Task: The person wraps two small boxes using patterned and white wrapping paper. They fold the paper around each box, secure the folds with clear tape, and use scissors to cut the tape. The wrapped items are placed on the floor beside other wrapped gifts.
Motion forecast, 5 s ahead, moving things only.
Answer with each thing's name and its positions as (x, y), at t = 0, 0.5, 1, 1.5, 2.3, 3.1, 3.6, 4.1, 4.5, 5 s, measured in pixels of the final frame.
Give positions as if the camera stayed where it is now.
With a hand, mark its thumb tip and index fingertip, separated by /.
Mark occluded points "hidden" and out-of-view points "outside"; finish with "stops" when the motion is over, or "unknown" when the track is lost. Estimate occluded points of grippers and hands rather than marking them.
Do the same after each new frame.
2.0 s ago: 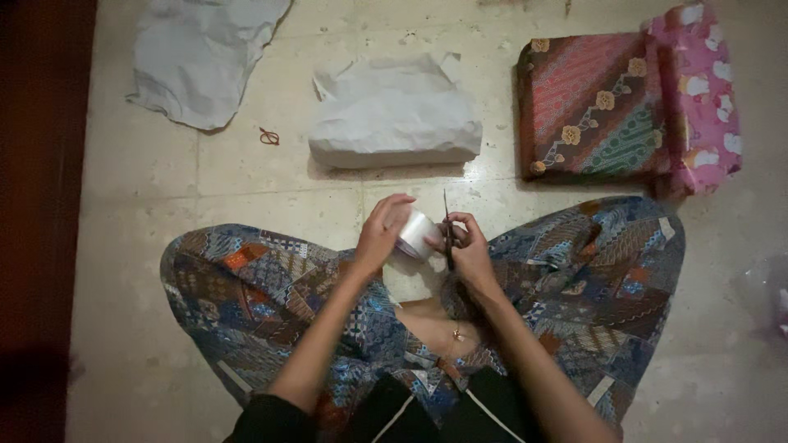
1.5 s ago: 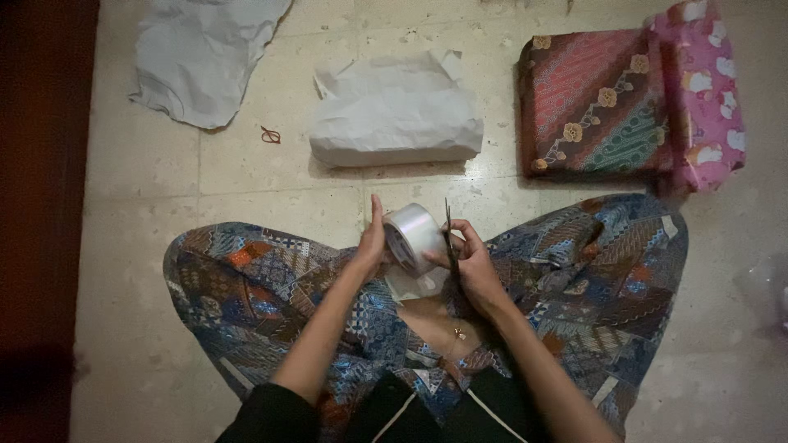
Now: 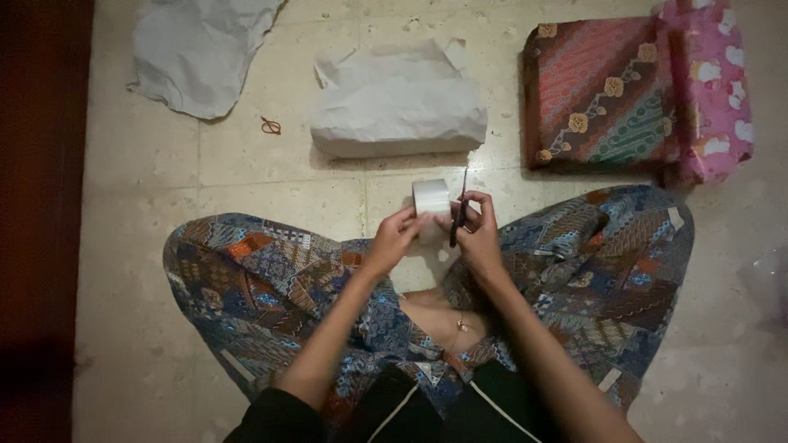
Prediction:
roll of clear tape: (431, 203) (423, 219) (424, 215) (425, 217) (427, 213) (428, 214) (428, 214) (427, 211) stops
black-handled scissors: (461, 210) (450, 222) (444, 231) (447, 239) (462, 221) (441, 246) (445, 251) (438, 242) stops
left hand: (423, 219)/(427, 213) (406, 203)/(416, 210) (413, 209)/(421, 214) (416, 215)/(422, 218) (432, 242)/(430, 209) stops
right hand: (440, 220)/(463, 201) (431, 235)/(458, 206) (448, 241)/(452, 214) (451, 249)/(442, 223) (452, 233)/(468, 207) (443, 253)/(432, 219) (449, 260)/(428, 225) (452, 244)/(430, 218) (449, 234)/(424, 209) (449, 244)/(418, 211)

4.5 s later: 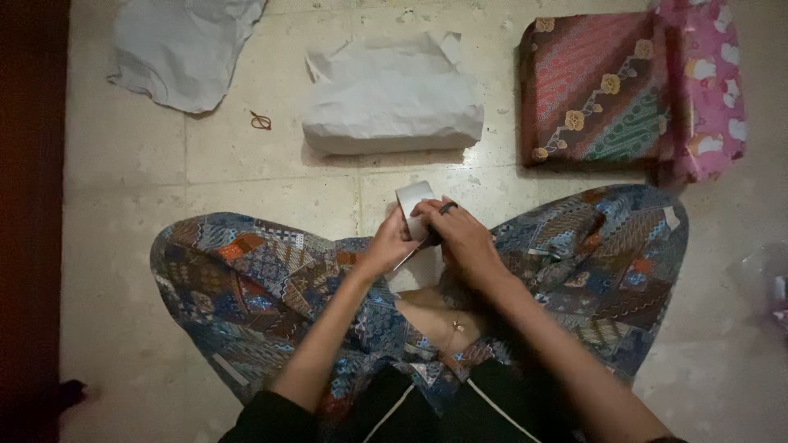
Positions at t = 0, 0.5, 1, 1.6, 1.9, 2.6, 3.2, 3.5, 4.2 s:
roll of clear tape: (417, 207) (420, 208) (420, 208) (424, 216) stops
black-handled scissors: (427, 241) (433, 242) (429, 242) (467, 215) (458, 212) (462, 223) (456, 239) (456, 238) (447, 236)
left hand: (425, 241)/(422, 204) (430, 245)/(424, 207) (430, 238)/(426, 203) (437, 249)/(429, 215) (438, 251)/(428, 210) (438, 252)/(432, 213) stops
right hand: (447, 237)/(422, 211) (446, 247)/(415, 214) (445, 240)/(420, 215) (441, 218)/(465, 213) (431, 216)/(454, 212) (441, 227)/(456, 222) (451, 250)/(438, 203) (458, 246)/(444, 225) (456, 236)/(443, 222)

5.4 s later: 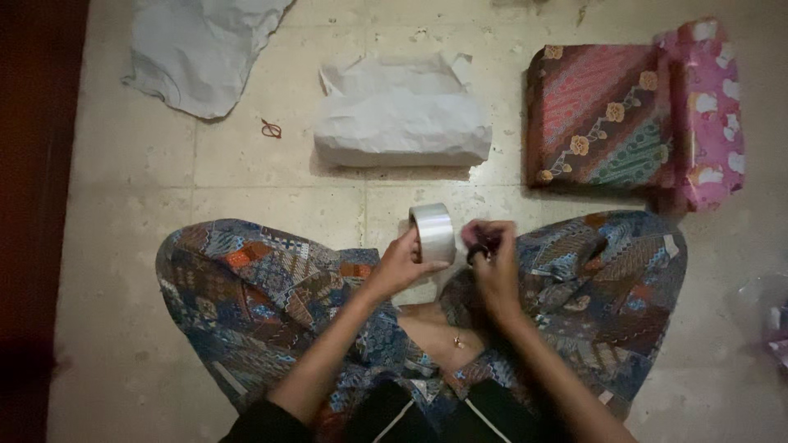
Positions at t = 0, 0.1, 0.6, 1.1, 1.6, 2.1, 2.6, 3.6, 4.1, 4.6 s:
roll of clear tape: (432, 233) (432, 232) (432, 229) (433, 230) (431, 227) (432, 229) (430, 225) (434, 248) (444, 267) (437, 267)
black-handled scissors: (479, 245) (487, 235) (480, 235) (477, 247) (467, 245) (464, 229) (461, 241) (456, 204) (481, 192) (485, 194)
left hand: (446, 265)/(438, 231) (446, 266)/(439, 231) (445, 263)/(437, 226) (444, 265)/(437, 225) (445, 258)/(436, 226) (447, 258)/(439, 228) (452, 250)/(440, 230) (449, 237)/(427, 195) (456, 237)/(442, 192) (454, 237)/(458, 205)
right hand: (469, 241)/(482, 228) (467, 235)/(477, 233) (459, 237)/(467, 234) (456, 245)/(468, 239) (461, 241)/(470, 232) (466, 238)/(474, 222) (458, 253)/(471, 239) (455, 219)/(467, 197) (472, 206)/(487, 194) (470, 199)/(488, 193)

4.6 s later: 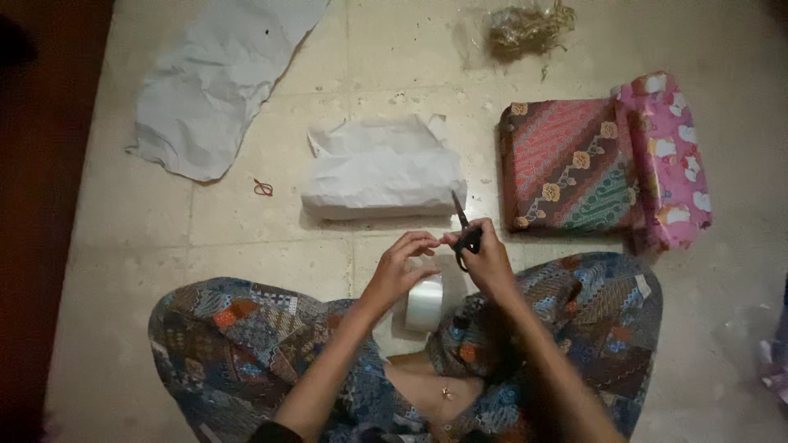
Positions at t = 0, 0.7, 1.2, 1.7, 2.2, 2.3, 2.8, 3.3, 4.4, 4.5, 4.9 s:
black-handled scissors: (465, 231) (493, 254) (482, 265) (470, 258) (467, 265) (467, 265) (472, 264) (462, 260) (476, 271) (473, 270) (468, 244)
left hand: (438, 273)/(439, 244) (436, 272)/(441, 247) (436, 272)/(441, 248) (436, 271)/(442, 246) (437, 279)/(442, 261) (437, 278)/(443, 258) (437, 277)/(442, 251) (435, 277)/(443, 251) (441, 278)/(434, 220) (440, 277)/(434, 220) (439, 281)/(414, 216)
right hand: (451, 237)/(467, 230) (507, 270)/(499, 253) (483, 299)/(481, 273) (483, 273)/(469, 266) (491, 280)/(469, 263) (490, 279)/(469, 262) (466, 299)/(468, 275) (464, 289)/(463, 271) (472, 305)/(479, 282) (471, 304)/(472, 277) (469, 257)/(462, 232)

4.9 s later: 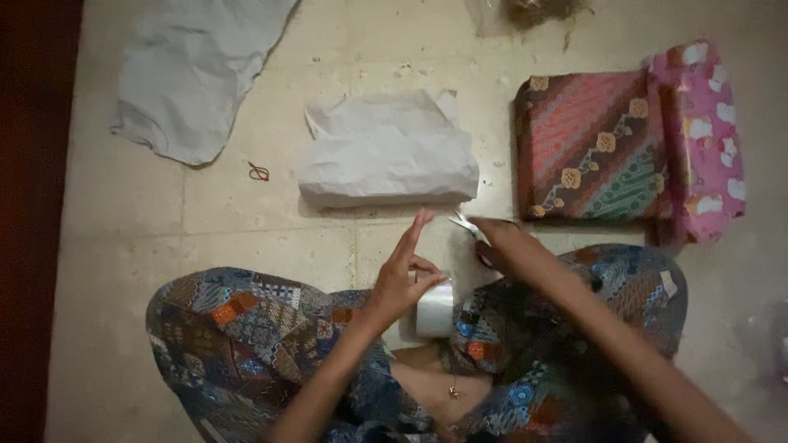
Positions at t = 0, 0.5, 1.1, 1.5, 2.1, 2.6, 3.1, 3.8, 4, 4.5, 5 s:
box wrapped in white paper: (388, 154) (388, 154) (388, 154) (398, 162) (391, 164) (392, 178) (395, 176) (393, 173) stops
left hand: (446, 279)/(419, 210) (441, 274)/(405, 209) (384, 163)/(370, 134) (388, 120)/(379, 100) (380, 154)/(377, 149) (385, 218)/(395, 151) (382, 222)/(393, 153) (387, 215)/(392, 162) (388, 215)/(394, 162) (390, 211)/(394, 158) (385, 185)/(391, 152)
right hand: (478, 248)/(471, 220) (472, 223)/(468, 222) (438, 287)/(447, 279) (399, 244)/(400, 219) (395, 200)/(386, 158) (447, 148)/(405, 107) (480, 145)/(469, 111) (407, 155)/(406, 159) (406, 157)/(402, 161) (404, 153)/(409, 163) (402, 149)/(410, 163)

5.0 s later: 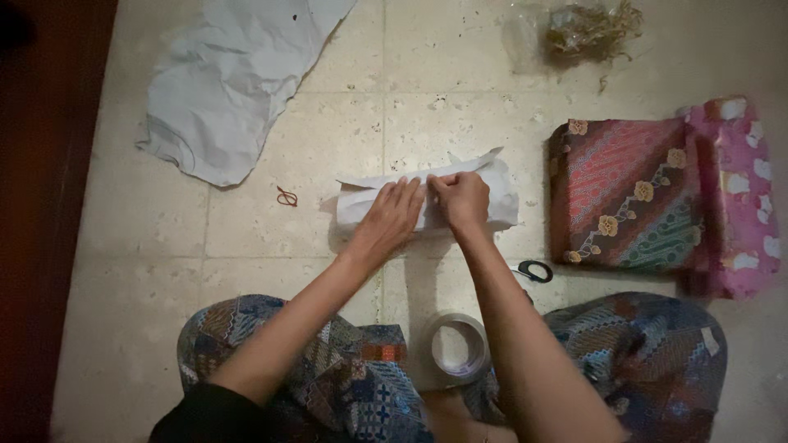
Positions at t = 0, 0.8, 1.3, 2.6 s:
box wrapped in white paper: (426, 198) (417, 191) (428, 158) (435, 223)
left hand: (410, 212)/(420, 181) (441, 166)/(418, 144) (421, 246)/(396, 210) (389, 267)/(397, 251)
right hand: (430, 177)/(436, 190) (464, 238)/(458, 255) (403, 225)/(465, 159) (445, 303)/(480, 182)

